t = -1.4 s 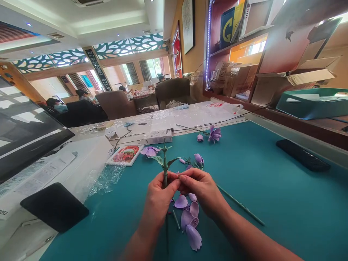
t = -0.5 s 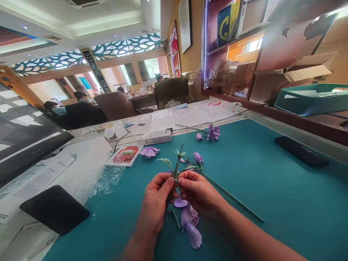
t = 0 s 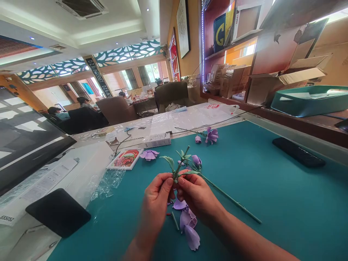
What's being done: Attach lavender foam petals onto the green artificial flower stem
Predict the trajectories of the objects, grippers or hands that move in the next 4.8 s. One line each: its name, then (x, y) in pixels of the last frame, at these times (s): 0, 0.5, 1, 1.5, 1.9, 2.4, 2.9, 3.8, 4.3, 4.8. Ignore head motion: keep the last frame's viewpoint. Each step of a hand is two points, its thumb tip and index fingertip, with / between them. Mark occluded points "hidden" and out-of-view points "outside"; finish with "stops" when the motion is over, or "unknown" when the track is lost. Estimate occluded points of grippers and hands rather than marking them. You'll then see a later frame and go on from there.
green stem with leaves: (175, 178) (178, 178) (176, 179) (175, 180) (175, 181) (173, 181) (172, 181) (168, 176) (170, 178) (172, 179)
left hand: (172, 177)/(176, 178) (179, 184)/(179, 178) (174, 186)/(176, 180) (173, 186)/(176, 182) (172, 187)/(176, 182) (171, 186)/(174, 182) (171, 188)/(175, 185) (168, 179)/(171, 180) (171, 181)/(170, 181) (173, 182)/(173, 181)
right hand: (178, 178)/(177, 181) (182, 177)/(178, 179) (179, 181)/(178, 185) (178, 182)/(178, 187) (177, 184)/(181, 191) (175, 182)/(176, 185) (175, 182)/(176, 185) (175, 178)/(180, 180) (172, 178)/(176, 183) (171, 182)/(177, 184)

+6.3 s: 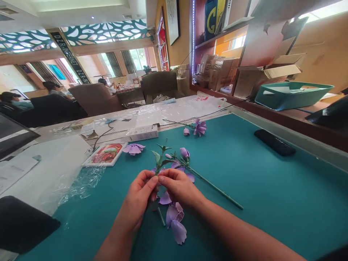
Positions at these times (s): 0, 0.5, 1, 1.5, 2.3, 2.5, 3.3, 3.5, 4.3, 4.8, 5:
green stem with leaves: (157, 173) (149, 169) (142, 167) (142, 168) (142, 170) (143, 170) (140, 174) (140, 175) (140, 177) (145, 177) (149, 178)
green stem with lavender bud: (203, 179) (198, 175) (186, 163) (174, 168) (174, 171) (181, 168) (195, 172) (195, 173) (195, 186) stops
left hand: (159, 175)/(156, 182) (152, 171)/(150, 177) (146, 172)/(144, 177) (147, 173)/(145, 178) (144, 172)/(144, 180) (144, 173)/(145, 181) (140, 174)/(148, 184) (140, 175)/(147, 188) (140, 176)/(144, 192) (145, 176)/(149, 190) (148, 177)/(153, 191)
right hand: (158, 177)/(160, 179) (196, 170)/(195, 171) (181, 161)/(185, 169) (172, 167)/(176, 176) (176, 165)/(180, 174) (180, 162)/(188, 170) (196, 168)/(196, 172) (196, 169)/(196, 172) (173, 179)/(171, 173) (154, 175)/(157, 172) (155, 179)/(158, 175)

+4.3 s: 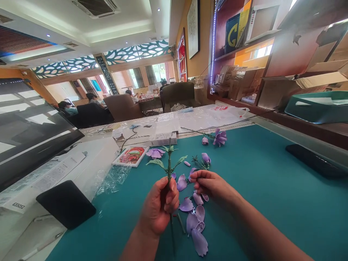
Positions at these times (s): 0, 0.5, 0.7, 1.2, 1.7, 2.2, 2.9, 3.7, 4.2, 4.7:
green stem with leaves: (169, 177) (173, 178) (176, 179) (182, 180) (181, 181) (183, 183) (188, 188) stops
small green connector piece: hidden (183, 177) (183, 178) (185, 180) (186, 184) (186, 185) (191, 189) hidden hidden hidden
left hand: (170, 176)/(172, 191) (173, 177)/(176, 190) (176, 178)/(179, 192) (181, 181)/(184, 194) (180, 180)/(185, 193) (182, 182)/(186, 196) (186, 190)/(191, 206) (186, 191)/(189, 211) (184, 190)/(190, 210) (187, 192)/(191, 209)
right hand: (195, 184)/(193, 178) (183, 177)/(182, 175) (183, 181)/(184, 178) (187, 181)/(188, 180) (188, 184)/(187, 184) (187, 185)/(191, 186) (191, 191)/(194, 188) (190, 193)/(196, 197) (190, 191)/(196, 198) (193, 192)/(194, 194)

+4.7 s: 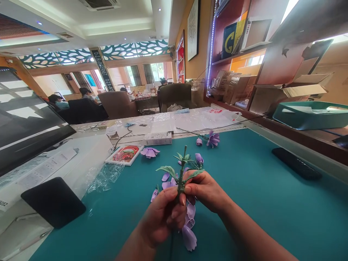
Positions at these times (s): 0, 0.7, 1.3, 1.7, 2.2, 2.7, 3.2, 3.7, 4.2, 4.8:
green stem with leaves: (180, 186) (181, 187) (181, 188) (176, 182) (173, 181) (172, 179) (172, 178) (175, 180) (177, 180) (178, 181)
small green connector piece: hidden hidden hidden (181, 186) (182, 178) (186, 172) hidden hidden hidden hidden
left hand: (179, 189)/(182, 205) (178, 190)/(183, 208) (179, 189)/(181, 209) (176, 184)/(177, 200) (173, 182)/(175, 197) (171, 180)/(173, 194) (171, 179)/(174, 191) (174, 181)/(177, 194) (176, 182)/(179, 196) (177, 182)/(179, 198)
right hand: (184, 189)/(186, 191) (184, 190)/(187, 194) (184, 190)/(187, 191) (182, 185)/(183, 186) (183, 179)/(187, 184) (187, 170)/(189, 175) (185, 172)/(186, 175) (180, 184)/(180, 182) (180, 185)/(181, 183) (181, 183)/(184, 184)

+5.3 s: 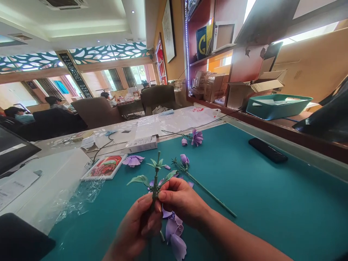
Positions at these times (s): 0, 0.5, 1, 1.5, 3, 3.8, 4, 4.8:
left hand: (154, 195)/(158, 212) (155, 195)/(158, 217) (154, 195)/(157, 215) (152, 195)/(157, 211) (155, 192)/(159, 201) (156, 195)/(158, 207) (155, 194)/(157, 206) (153, 187)/(152, 194)
right hand: (158, 195)/(164, 196) (160, 197)/(162, 199) (159, 195)/(161, 196) (157, 194)/(161, 196) (159, 193)/(161, 190) (159, 196)/(161, 194) (160, 195)/(161, 194) (159, 184)/(162, 189)

